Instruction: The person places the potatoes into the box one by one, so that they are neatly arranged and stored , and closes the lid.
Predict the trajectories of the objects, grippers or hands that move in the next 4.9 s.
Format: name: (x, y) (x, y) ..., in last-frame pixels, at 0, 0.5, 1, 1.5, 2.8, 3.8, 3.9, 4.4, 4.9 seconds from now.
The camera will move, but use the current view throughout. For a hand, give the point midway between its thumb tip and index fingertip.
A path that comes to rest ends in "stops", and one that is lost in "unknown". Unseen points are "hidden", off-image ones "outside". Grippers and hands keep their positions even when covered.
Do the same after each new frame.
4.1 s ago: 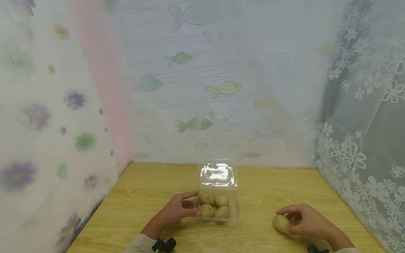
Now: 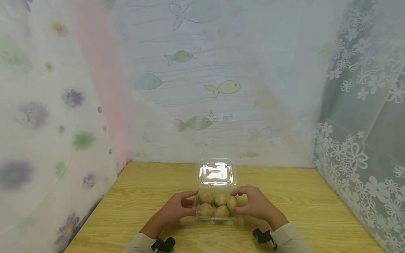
left hand: (197, 200) (197, 200) (197, 200) (198, 200) (196, 198) (188, 173) stops
right hand: (230, 202) (230, 205) (230, 205) (230, 206) (231, 195) (239, 175) stops

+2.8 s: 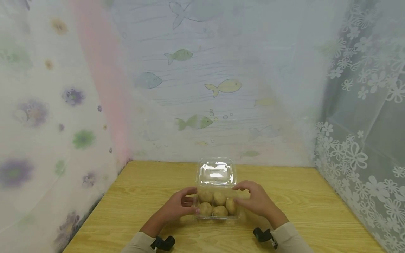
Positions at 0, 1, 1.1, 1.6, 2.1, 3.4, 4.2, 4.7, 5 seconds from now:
clear plastic box with hinged lid: (216, 190) (217, 189) (217, 190) (217, 189) (217, 192) (217, 203) stops
left hand: (196, 197) (187, 172) (188, 172) (190, 171) (190, 173) (194, 193) (194, 204) (195, 217) (195, 218)
right hand: (231, 194) (239, 174) (238, 174) (239, 173) (240, 175) (239, 195) (240, 205) (238, 218) (238, 219)

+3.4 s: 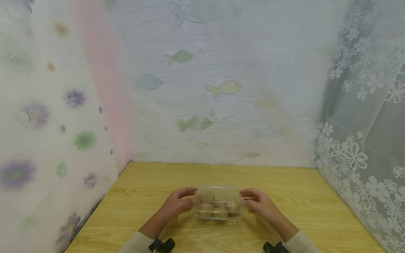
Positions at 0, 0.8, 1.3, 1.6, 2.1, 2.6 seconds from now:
left hand: (194, 193) (194, 204) (195, 217) stops
right hand: (239, 195) (240, 206) (239, 219) stops

